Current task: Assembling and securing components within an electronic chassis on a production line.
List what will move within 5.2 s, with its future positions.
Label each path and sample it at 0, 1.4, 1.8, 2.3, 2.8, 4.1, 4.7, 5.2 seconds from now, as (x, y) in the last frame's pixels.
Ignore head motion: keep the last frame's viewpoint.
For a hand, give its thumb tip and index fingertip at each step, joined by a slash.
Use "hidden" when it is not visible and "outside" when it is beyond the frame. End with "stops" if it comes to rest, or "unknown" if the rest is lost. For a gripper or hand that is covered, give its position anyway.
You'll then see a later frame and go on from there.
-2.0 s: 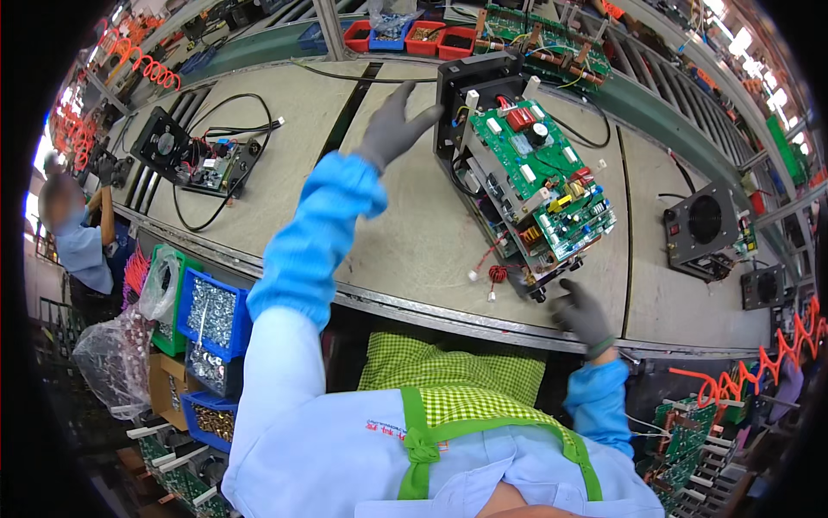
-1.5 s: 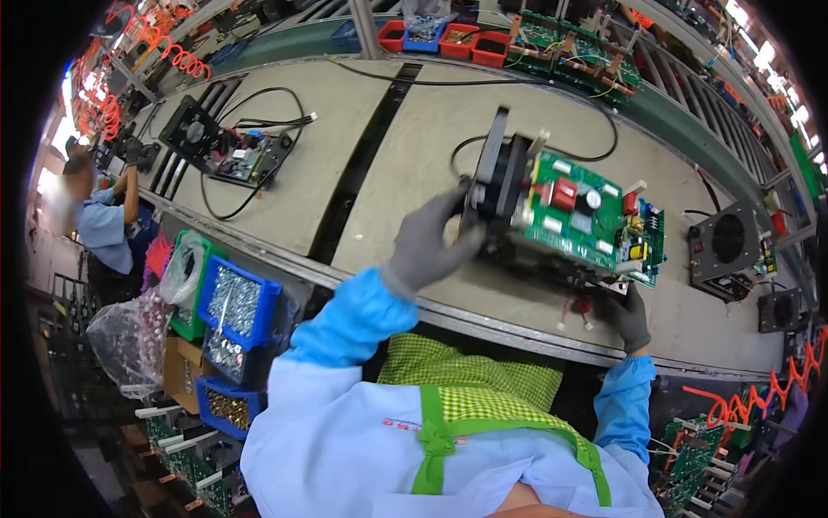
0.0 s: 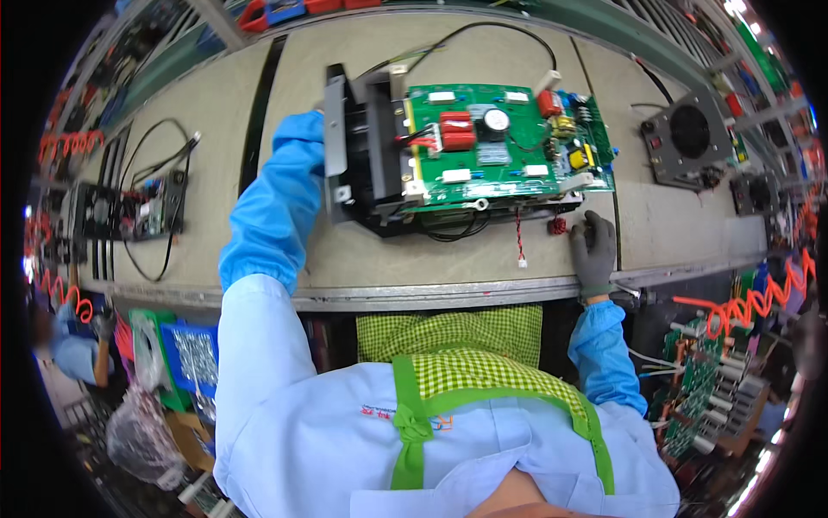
open black chassis with green circuit board: (466, 153) (465, 139) (465, 139) (485, 134) (461, 163) stops
large silver wrench: hidden (256, 341) (256, 341) (256, 341) (256, 341) (340, 328) (596, 245) (579, 215)
left hand: (383, 75)/(393, 69) (304, 124)/(286, 116) (305, 174)/(292, 126) (384, 159)/(342, 129) (318, 303)/(292, 283) (338, 353)/(331, 335) (592, 188)/(608, 130) (561, 140)/(597, 101)
right hand: (579, 230)/(589, 215) (546, 223)/(566, 206) (516, 224)/(519, 216) (544, 208)/(562, 175) (554, 196)/(568, 168) (473, 349)/(464, 313) (609, 269)/(609, 242) (599, 243)/(584, 215)

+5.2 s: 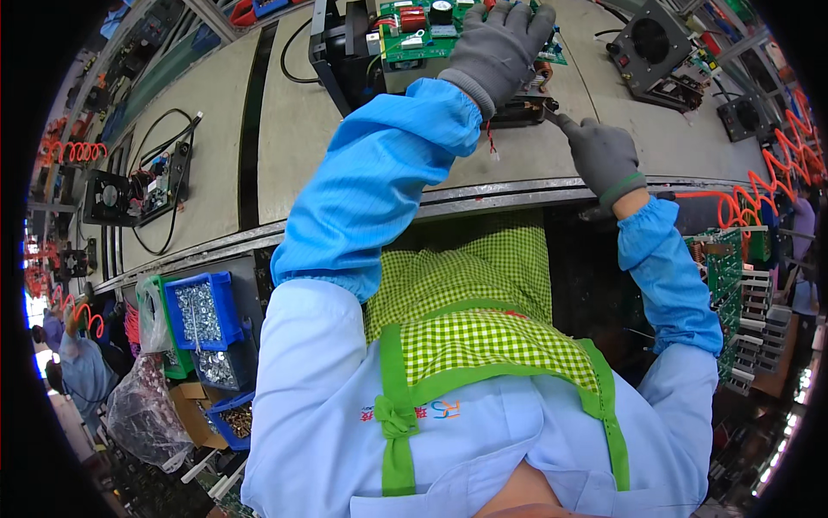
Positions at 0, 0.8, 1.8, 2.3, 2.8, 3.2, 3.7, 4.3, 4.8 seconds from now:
large silver wrench: (556, 119) (546, 136) (554, 126) (555, 124) (555, 122) (545, 130) (531, 128) (522, 125) (539, 121)
left hand: (516, 41)/(537, 3) (533, 40)/(541, 7) (532, 43)/(540, 11) (535, 43)/(545, 10) (543, 44)/(544, 2) (528, 43)/(533, 6) (503, 59)/(520, 6) (511, 63)/(509, 1) (524, 49)/(536, 12)
right hand: (581, 141)/(561, 118) (567, 171)/(553, 136) (567, 150)/(556, 122) (555, 104)/(555, 102) (560, 138)/(564, 131) (557, 157)/(562, 132) (526, 164)/(536, 129) (515, 168)/(523, 129) (552, 138)/(549, 123)

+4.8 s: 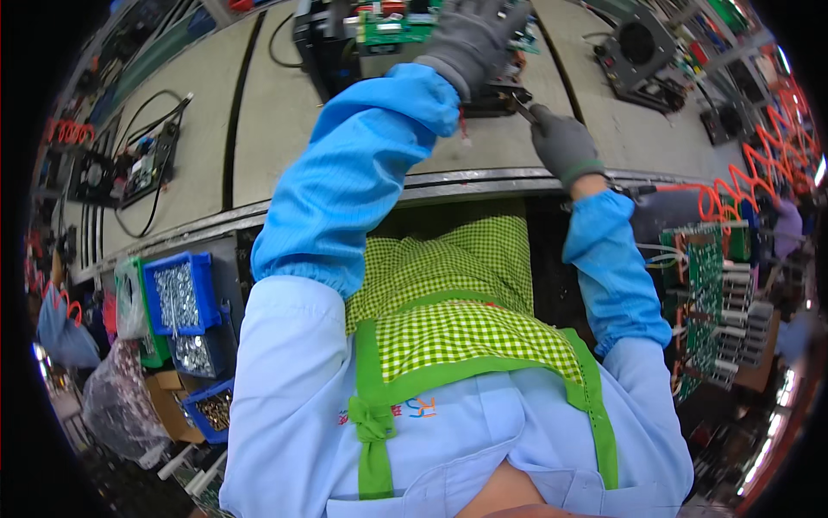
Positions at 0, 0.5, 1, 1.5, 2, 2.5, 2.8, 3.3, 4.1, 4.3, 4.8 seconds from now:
open black chassis with green circuit board: (408, 49) (408, 49) (408, 49) (408, 49) (408, 49) (420, 57) (419, 44) (424, 33) (439, 39) stops
large silver wrench: (525, 111) (296, 192) (228, 297) stops
left hand: (514, 41)/(529, 8) (300, 234)/(289, 220) (273, 225)/(247, 209) (353, 125)/(332, 101) (326, 152)/(308, 130) (348, 79)/(304, 52) (333, 47)/(313, 35) (354, 0)/(339, 10) (173, 166)/(166, 157) (93, 285)/(91, 289) (149, 291)/(141, 288)
right hand: (538, 129)/(535, 115) (531, 125)/(517, 98) (511, 103)/(526, 87) (456, 103)/(453, 109) (487, 124)/(492, 110) (517, 100)/(525, 83) (524, 94)/(526, 86) (532, 60)/(527, 53) (600, 162)/(612, 149) (613, 198)/(630, 187) (635, 194)/(650, 173)

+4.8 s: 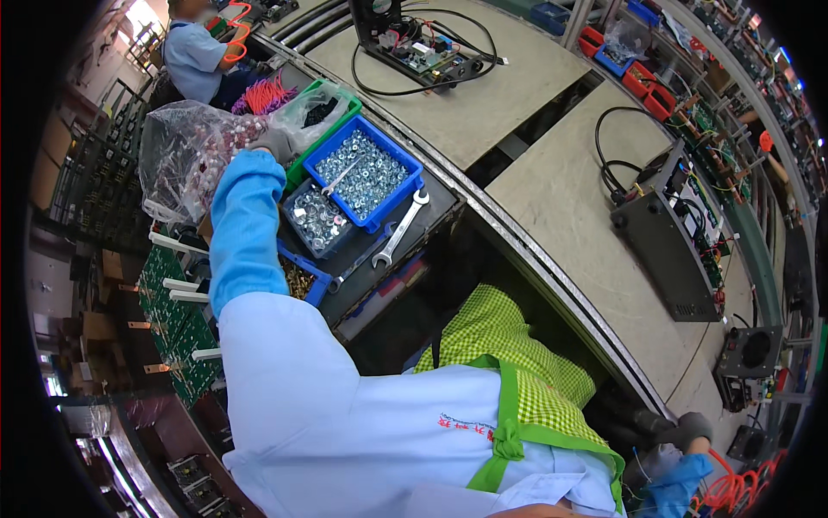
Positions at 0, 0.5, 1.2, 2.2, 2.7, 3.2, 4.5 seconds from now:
gray pneumatic screwdriver: (657, 425) (680, 352) (632, 325) (627, 369) (627, 356) (609, 359) (603, 325)
left hand: (308, 124)/(303, 113) (303, 137)/(301, 131) (271, 158)/(271, 151) (606, 265)/(604, 256) (652, 235)/(652, 251) (651, 239)/(640, 257) (659, 192)/(665, 203)
right hand: (671, 436)/(688, 432) (660, 389)/(669, 343) (628, 367)/(620, 338) (590, 415)/(594, 389) (593, 412)/(595, 379) (573, 405)/(582, 380) (576, 355)/(576, 343)

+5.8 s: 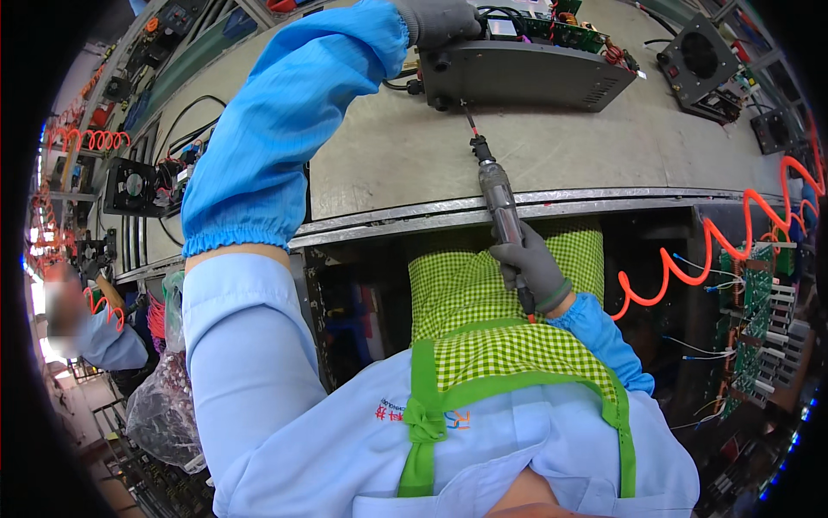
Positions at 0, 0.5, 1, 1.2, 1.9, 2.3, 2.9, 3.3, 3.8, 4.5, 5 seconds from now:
gray pneumatic screwdriver: (499, 207) (487, 205) (480, 201) (510, 216) (547, 236) (540, 239) (534, 240) (532, 203) (519, 186) (495, 181) (490, 178)
small silver screw: hidden hidden hidden hidden hidden (481, 95) (471, 110) (477, 69) (465, 59) stops
left hand: (457, 30)/(460, 31) (454, 35)/(456, 35) (453, 32)/(458, 32) (462, 22)/(477, 12) (472, 115)/(476, 115) (450, 93)/(477, 103) (468, 99)/(481, 110) (447, 24)/(468, 16) (449, 32)/(460, 32) (452, 28)/(468, 28) (450, 29)/(470, 28)
right hand: (493, 249)/(498, 238) (483, 236)/(483, 239) (469, 232)/(472, 237) (505, 268)/(504, 252) (551, 304)/(540, 273) (547, 313)/(533, 277) (555, 305)/(528, 283) (542, 260)/(522, 237) (525, 245)/(508, 225) (503, 218)/(475, 219) (492, 216)/(473, 221)

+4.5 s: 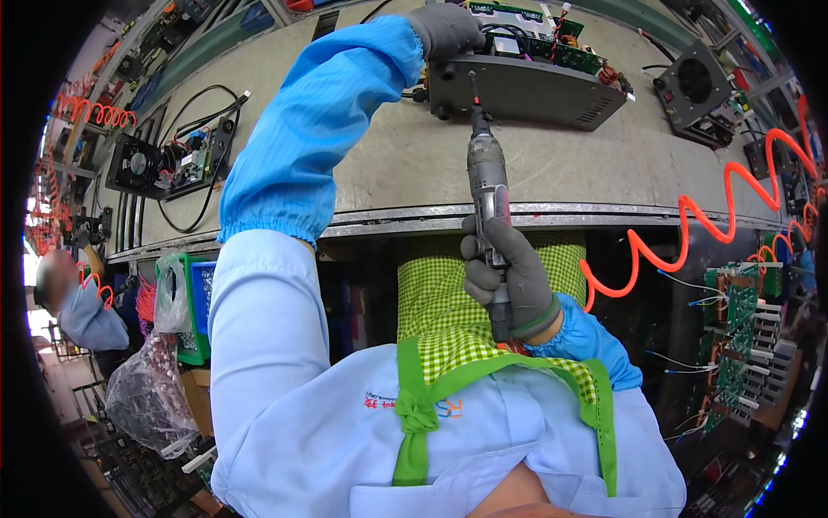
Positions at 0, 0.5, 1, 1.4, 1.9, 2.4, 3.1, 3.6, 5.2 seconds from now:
open black chassis with green circuit board: (525, 71) (525, 71) (525, 71) (525, 71) (525, 71) (517, 64) (521, 56) (513, 78) (502, 109)
gray pneumatic screwdriver: (489, 188) (484, 184) (582, 267) (660, 276) (663, 260) (659, 243) (663, 237) hidden hidden
left hand: (461, 43)/(476, 44) (459, 44)/(477, 44) (464, 20)/(465, 1) (456, 10)/outside (451, 47)/(455, 42) (463, 58)/(468, 51) (475, 17)/(475, 13) (431, 5)/(418, 8) (408, 133)/(397, 117)
right hand: (494, 222)/(468, 222) (484, 220)/(466, 224) (607, 329)/(601, 278) (688, 306)/(688, 271) (675, 272)/(685, 266) (665, 237)/(655, 225) (662, 235)/(672, 224) (617, 58)/(625, 57) (593, 163)/(607, 136)

